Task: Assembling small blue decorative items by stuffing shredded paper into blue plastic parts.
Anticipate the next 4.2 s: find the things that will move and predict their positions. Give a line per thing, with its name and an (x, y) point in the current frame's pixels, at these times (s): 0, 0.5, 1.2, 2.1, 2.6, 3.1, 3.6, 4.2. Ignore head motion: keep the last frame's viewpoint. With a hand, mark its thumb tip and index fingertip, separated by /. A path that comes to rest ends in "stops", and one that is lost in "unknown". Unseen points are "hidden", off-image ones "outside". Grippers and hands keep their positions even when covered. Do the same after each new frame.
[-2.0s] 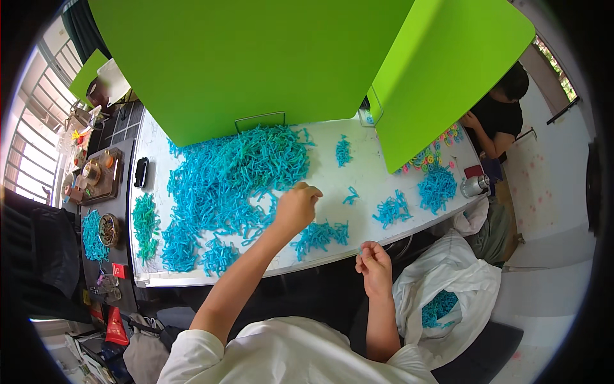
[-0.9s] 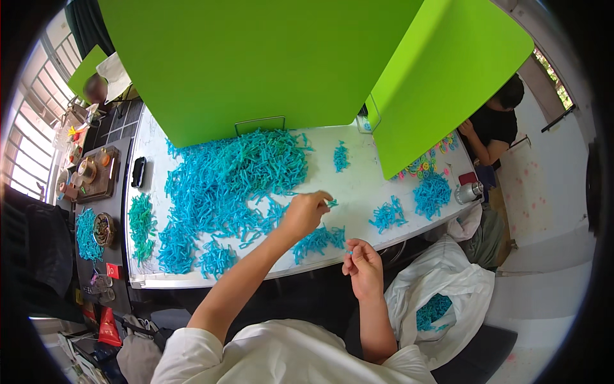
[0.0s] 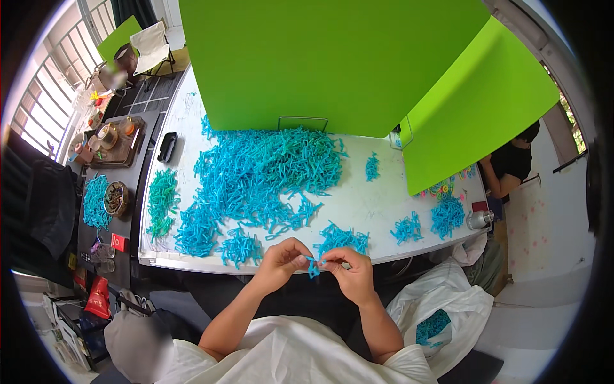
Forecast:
wide clump of blue plastic pieces: (342, 239) (342, 239) (342, 239) (342, 239) (351, 231) (380, 222) (401, 223) (431, 213)
small clump of blue plastic pieces: (407, 228) (407, 228) (407, 228) (407, 228) (407, 228) (407, 228) (415, 223) (438, 212)
left hand: (306, 259)/(308, 256) (311, 263)/(311, 262) (311, 271)/(312, 271) (301, 278)/(304, 276) (300, 278)/(303, 276) unknown
right hand: (323, 264)/(325, 258) (320, 268)/(323, 261) (320, 274)/(319, 267) (316, 249)/(336, 225) (346, 235)/(353, 224) (373, 227)/(380, 217) (396, 228)/(404, 215) (428, 214)/(437, 203)

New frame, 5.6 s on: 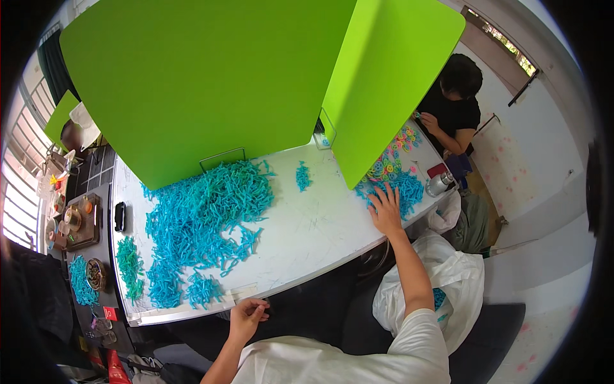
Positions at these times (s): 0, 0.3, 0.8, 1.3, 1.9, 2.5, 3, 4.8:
round clump of blue plastic pieces: (203, 289) (203, 289) (203, 289) (203, 289) (203, 289) (205, 290) (208, 288) (273, 315)
left hand: (263, 306)/(266, 304) (266, 305)/(269, 304) (265, 306)/(267, 305) (263, 307)/(266, 306) (231, 314)/(228, 309) (228, 285)/(195, 274) (219, 288)/(208, 278) (279, 326)/(279, 311)
right hand: (372, 207)/(371, 196) (378, 201)/(375, 188) (393, 197)/(417, 191) (400, 183)/(415, 178) (378, 212)/(382, 204) (245, 294)/(243, 287) (248, 318)/(245, 316) (264, 298)/(247, 304)

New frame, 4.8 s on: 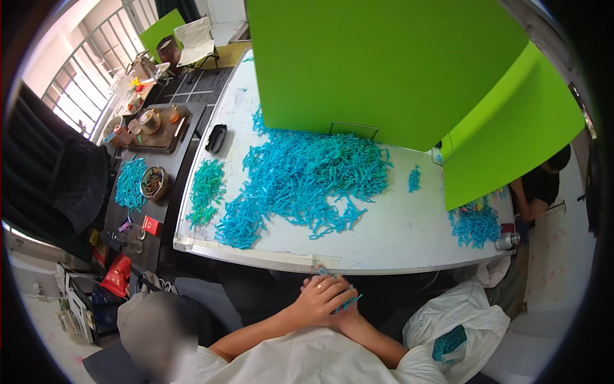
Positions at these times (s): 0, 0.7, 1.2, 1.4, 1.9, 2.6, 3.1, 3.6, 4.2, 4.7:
round clump of blue plastic pieces: (338, 294) (415, 233) (404, 237) (402, 240) (474, 237) hidden hidden hidden hidden hidden
left hand: (342, 306)/(356, 292) (420, 242)/(428, 223) (368, 260)/(370, 249) (402, 253)/(405, 239) (339, 268)/(345, 264) (311, 276)/(317, 275) (299, 284)/(306, 283) (308, 299)/(315, 298) (328, 238)/(327, 230) (332, 237)/(329, 232)
right hand: (335, 275)/(316, 274) (426, 229)/(419, 219) (420, 233)/(410, 225) (417, 236)/(406, 228) (485, 236)/(480, 228) (499, 220)/(501, 216) (393, 243)/(394, 238) (344, 233)/(347, 226) (339, 246)/(343, 244) (365, 231)/(360, 234)

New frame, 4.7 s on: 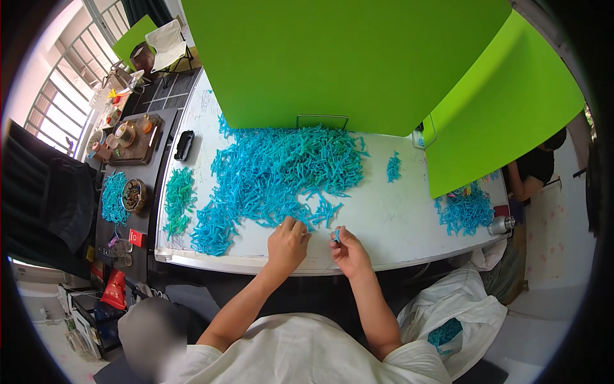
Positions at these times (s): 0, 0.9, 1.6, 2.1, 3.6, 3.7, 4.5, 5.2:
handful of blue plastic pieces: (337, 236) (334, 246) (344, 241) (351, 237) (323, 252) (322, 252) (324, 258) (332, 259)
left hand: (309, 236)/(304, 231) (315, 227)/(313, 223) (304, 230)/(305, 221) (314, 218)/(313, 213) (313, 230)/(311, 225) (311, 224)/(309, 219) (293, 245)/(291, 234) (281, 225)/(281, 219)
right hand: (342, 229)/(337, 232) (338, 235)/(327, 236) (333, 222)/(329, 222) (337, 230)/(339, 222) (328, 236)/(318, 240) (327, 237)/(317, 240) (327, 246)/(318, 249) (335, 247)/(327, 250)

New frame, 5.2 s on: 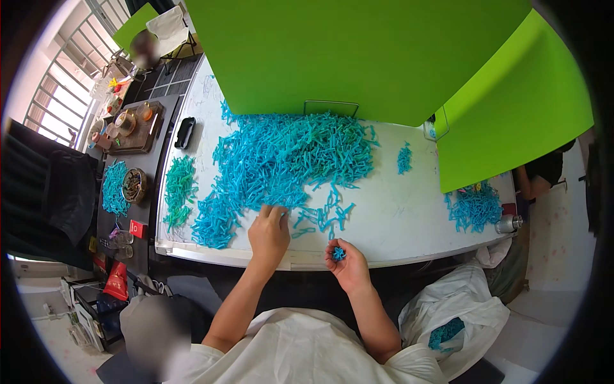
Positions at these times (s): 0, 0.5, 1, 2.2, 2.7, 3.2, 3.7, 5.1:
single teal plastic piece: hidden hidden (285, 218) (262, 234) (190, 228) hidden hidden hidden
left hand: (286, 217)/(286, 212) (289, 218)/(288, 214) (295, 219)/(291, 213) (265, 237)/(262, 229) (192, 233)/(190, 232) (175, 236)/(171, 233) (262, 246)/(263, 241) (287, 240)/(285, 238)

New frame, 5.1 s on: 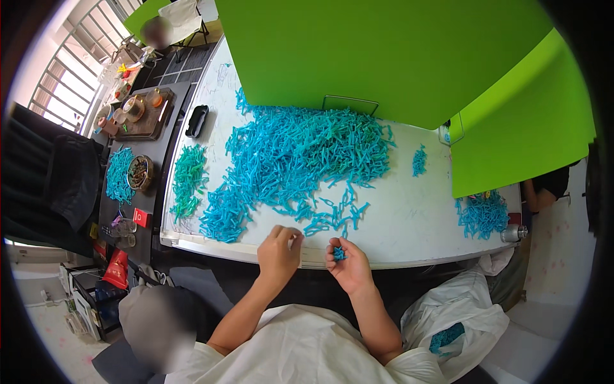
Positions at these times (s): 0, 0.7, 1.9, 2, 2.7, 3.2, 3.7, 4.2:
handful of blue plastic pieces: (339, 253) (332, 256) (325, 257) (328, 255) (338, 253) (329, 251) (330, 248) (345, 255)
single teal plastic piece: hidden hidden hidden hidden (302, 205) (191, 202) hidden hidden
left hand: (299, 237)/(298, 235) (299, 229)/(299, 224) (316, 246)/(313, 242) (316, 241)/(314, 237) (298, 209)/(295, 208) (199, 198)/(189, 192) (288, 238)/(287, 232) (300, 224)/(300, 220)
right hand: (344, 239)/(335, 242) (336, 241)/(327, 247) (330, 243)/(320, 243) (332, 243)/(322, 242) (342, 242)/(334, 243) (338, 238)/(325, 240) (343, 236)/(325, 235) (351, 240)/(344, 247)

